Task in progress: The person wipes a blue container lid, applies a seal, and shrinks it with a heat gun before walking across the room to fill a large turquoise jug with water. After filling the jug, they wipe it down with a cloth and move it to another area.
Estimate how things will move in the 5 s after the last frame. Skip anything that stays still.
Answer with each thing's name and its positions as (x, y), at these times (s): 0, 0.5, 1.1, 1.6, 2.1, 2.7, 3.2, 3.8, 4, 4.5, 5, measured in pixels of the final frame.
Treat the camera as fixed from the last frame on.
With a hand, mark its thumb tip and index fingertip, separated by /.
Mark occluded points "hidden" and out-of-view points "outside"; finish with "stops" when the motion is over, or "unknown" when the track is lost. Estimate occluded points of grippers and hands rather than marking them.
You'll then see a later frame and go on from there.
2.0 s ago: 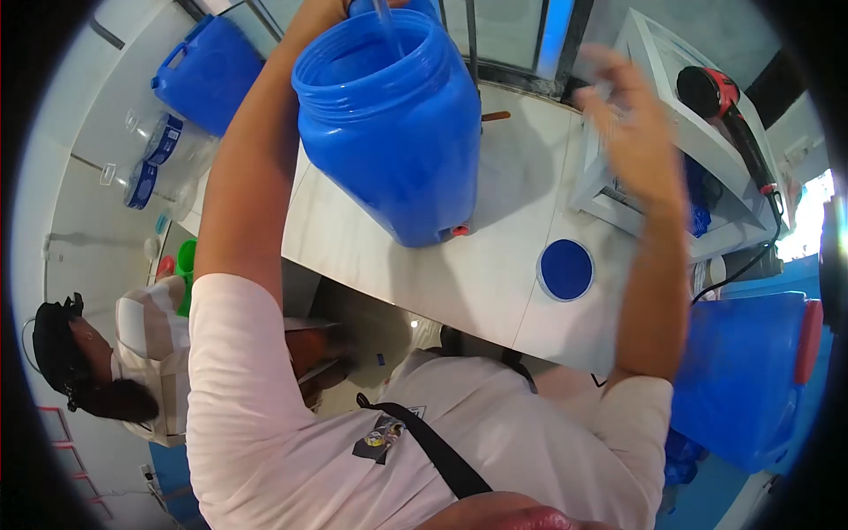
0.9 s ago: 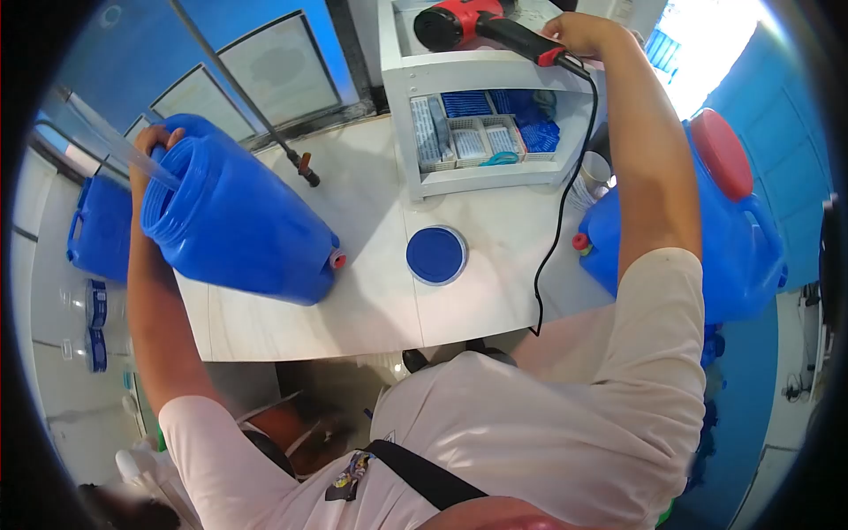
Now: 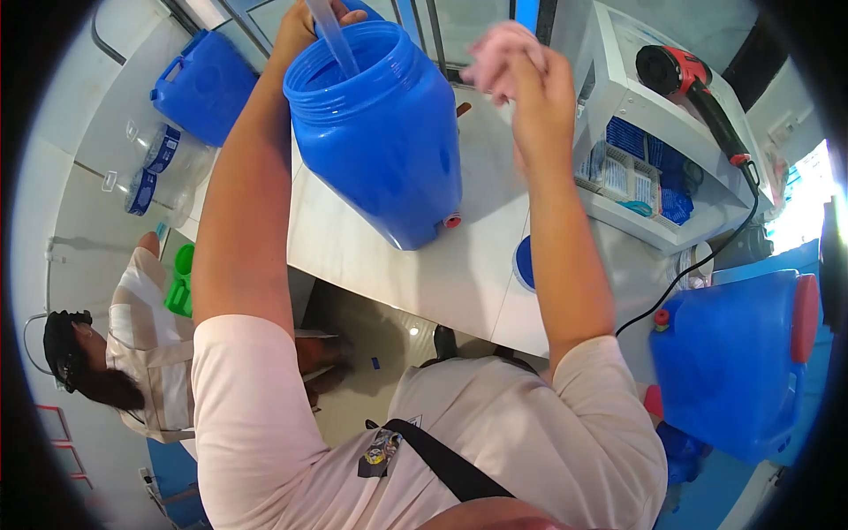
pink cloth: (504, 60) (442, 70) (379, 202) (402, 235) (462, 185) (465, 172) (396, 17) (373, 11) (356, 12) (481, 159) (478, 216)
left hand: (363, 13)/(341, 25) (375, 17)/(351, 28) (358, 8)/(348, 21) (369, 5)/(350, 19) (364, 11)/(350, 20) (371, 12)/(351, 19) (372, 15)/(348, 17) (365, 17)/(341, 16) (359, 19)/(339, 14) (285, 23)/outside (442, 208)/(430, 195)
right hand: (519, 54)/(501, 47) (431, 101)/(422, 62) (388, 239)/(354, 221) (413, 250)/(383, 244) (459, 178)/(470, 149) (469, 150)/(453, 150) (387, 15)/(373, 25) (405, 16)/(385, 19) (378, 19)/(361, 23) (492, 162)/(486, 140) (515, 202)/(490, 191)

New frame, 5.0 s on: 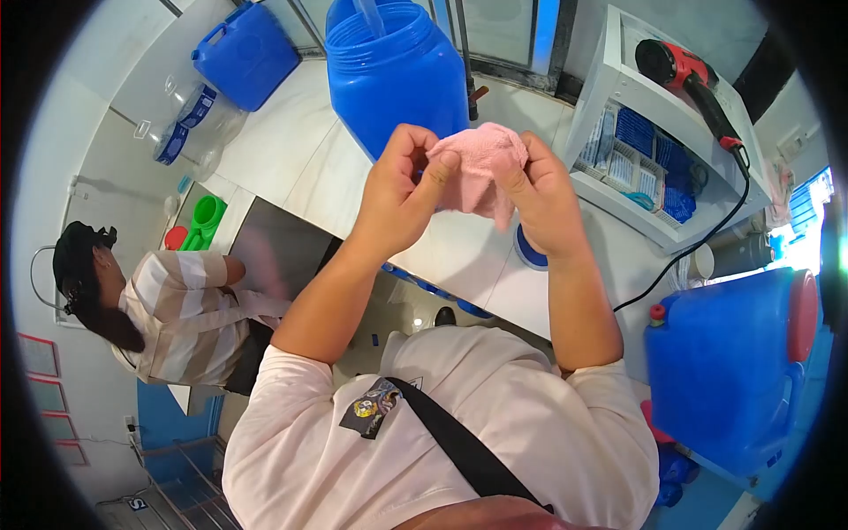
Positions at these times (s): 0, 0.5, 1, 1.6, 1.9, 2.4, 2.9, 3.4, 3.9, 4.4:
pink cloth: (477, 166) (587, 232) (690, 508) (638, 410) (654, 292) (592, 255) (508, 209) (453, 239) (497, 208) (496, 134)
left hand: (448, 156)/(440, 147) (536, 273)/(560, 242) (568, 272)/(580, 239) (623, 367)/(645, 339) (648, 293)/(658, 273) (566, 233)/(582, 214) (464, 128)/(461, 124) (499, 185)/(484, 166) (460, 123)/(447, 97) (318, 40)/(356, 27)
right hand: (506, 151)/(490, 147) (599, 234)/(593, 186) (698, 495)/(692, 504) (629, 412)/(645, 395) (664, 305)/(662, 287) (620, 245)/(614, 233) (520, 223)/(524, 176) (481, 242)/(467, 181) (502, 184)/(484, 191) (452, 76)/(458, 59)

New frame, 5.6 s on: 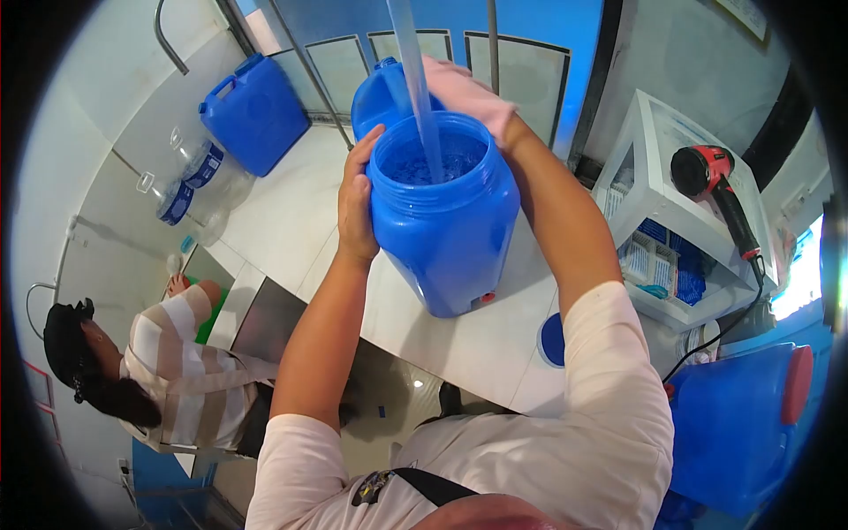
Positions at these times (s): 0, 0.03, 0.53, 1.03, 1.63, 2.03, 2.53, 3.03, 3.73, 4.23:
pink cloth: (466, 93) (461, 88) (537, 281) (472, 370) (342, 288) (380, 222) (375, 198) (359, 193) (374, 229) (351, 120)
left hand: (358, 176)/(384, 138) (359, 176)/(385, 138) (352, 171)/(379, 135) (427, 294)/(422, 272) (385, 319)/(384, 294) (385, 189)/(395, 173) (380, 142)/(393, 135) (399, 163)/(385, 130) (389, 192)/(378, 169) (375, 83)/(386, 92)
right hand: (420, 85)/(418, 67) (409, 80)/(411, 60) (497, 235)/(478, 210) (465, 394)/(449, 376) (520, 265)/(527, 235) (512, 230)/(512, 173) (510, 225)/(511, 173) (510, 225)/(512, 171) (506, 225)/(509, 172) (505, 226)/(521, 175)

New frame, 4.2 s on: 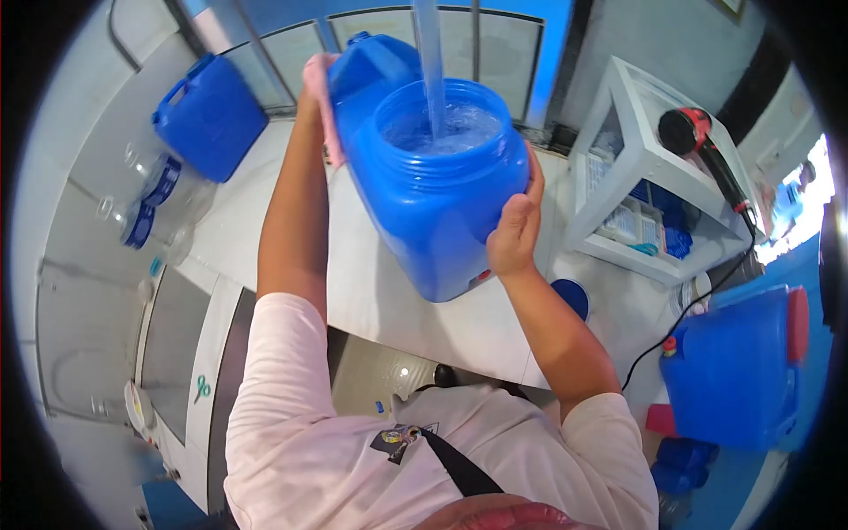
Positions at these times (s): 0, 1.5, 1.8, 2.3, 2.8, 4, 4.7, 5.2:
pink cloth: (322, 103) (489, 164) (530, 194) (504, 230) (506, 144) (508, 240) (604, 286) (616, 350)
round blue lid with seal: (568, 299) (568, 299) (568, 299) (568, 299) (568, 299) (568, 299) (568, 299) (596, 317)
left hand: (348, 62)/(358, 70) (453, 237)/(361, 154) (446, 248)/(352, 161) (441, 250)/(350, 162) (438, 251)/(349, 164) (346, 189)/(366, 167) (551, 358)/(529, 306) (598, 358)/(604, 279)
right hand: (524, 197)/(524, 144) (499, 173)/(498, 160) (530, 177)/(519, 169) (500, 186)/(474, 193) (515, 102)/(475, 102) (520, 154)/(501, 136) (625, 267)/(617, 251) (629, 337)/(615, 327)

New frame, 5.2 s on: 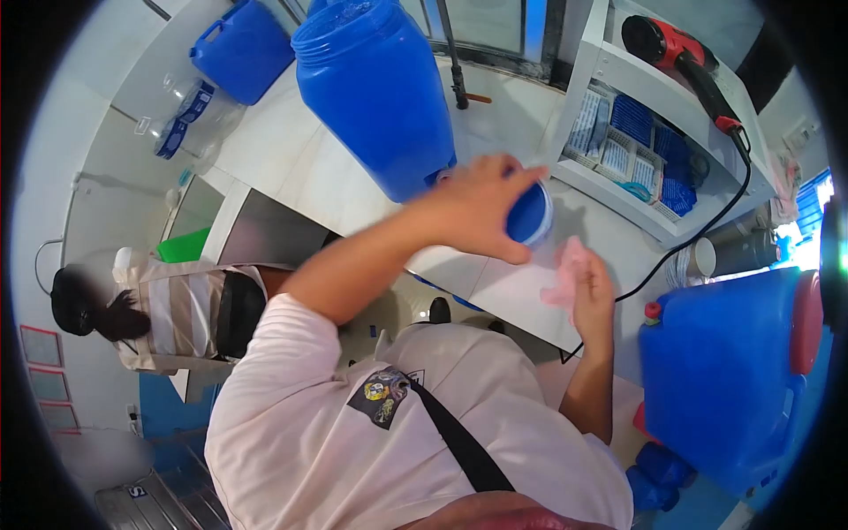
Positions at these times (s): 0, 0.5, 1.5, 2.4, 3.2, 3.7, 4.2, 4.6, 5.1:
pink cloth: (567, 276) (687, 97) (555, 220) (506, 40) outside outside (429, 21) (414, 16) outside
round blue lid with seal: (525, 212) (340, 22) (353, 13) (343, 5) (343, 22) (356, 12) (347, 15) (361, 16) (341, 19)
left hand: (519, 257)/(538, 172) (394, 9)/outside outside (382, 30)/outside (379, 65)/(258, 16) (399, 23)/outside (370, 47)/outside (374, 38)/outside (357, 11)/outside
right hand: (581, 261)/(571, 249) (703, 85)/(694, 52) (573, 187)/(562, 179) (512, 35)/(521, 5) outside/(346, 15) outside outside outside outside

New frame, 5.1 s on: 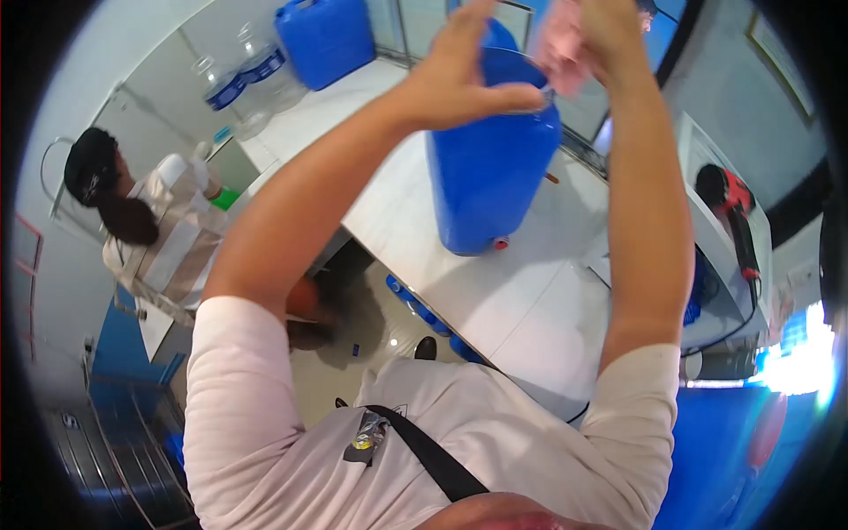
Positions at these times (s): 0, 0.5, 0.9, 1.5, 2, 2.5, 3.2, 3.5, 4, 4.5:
pink cloth: (563, 50) (490, 50) (520, 57) (562, 69) (558, 184) (509, 239) (516, 239) (508, 240) (500, 246) (508, 275)
round blue lid with seal: (506, 77) (504, 80) (504, 80) (504, 80) (504, 80) (504, 80) (504, 80) (504, 80) (504, 80) (527, 75)
left hand: (538, 87)/(496, 6) (436, 44)/(460, 13) (509, 58)/(509, 52) (518, 54)/(502, 42) (518, 48)/(496, 41) (507, 49)/(495, 39) (507, 52)/(494, 41) (516, 50)/(495, 39) (503, 49)/(499, 38) (559, 109)/(542, 56)
right hand: outside (494, 48)/(489, 49) (446, 120)/(434, 98) (563, 72)/(543, 64) (550, 189)/(546, 179) (510, 233)/(519, 234) (518, 233)/(524, 222) (517, 235)/(523, 218) (507, 240)/(511, 220) (514, 281)/(512, 256)

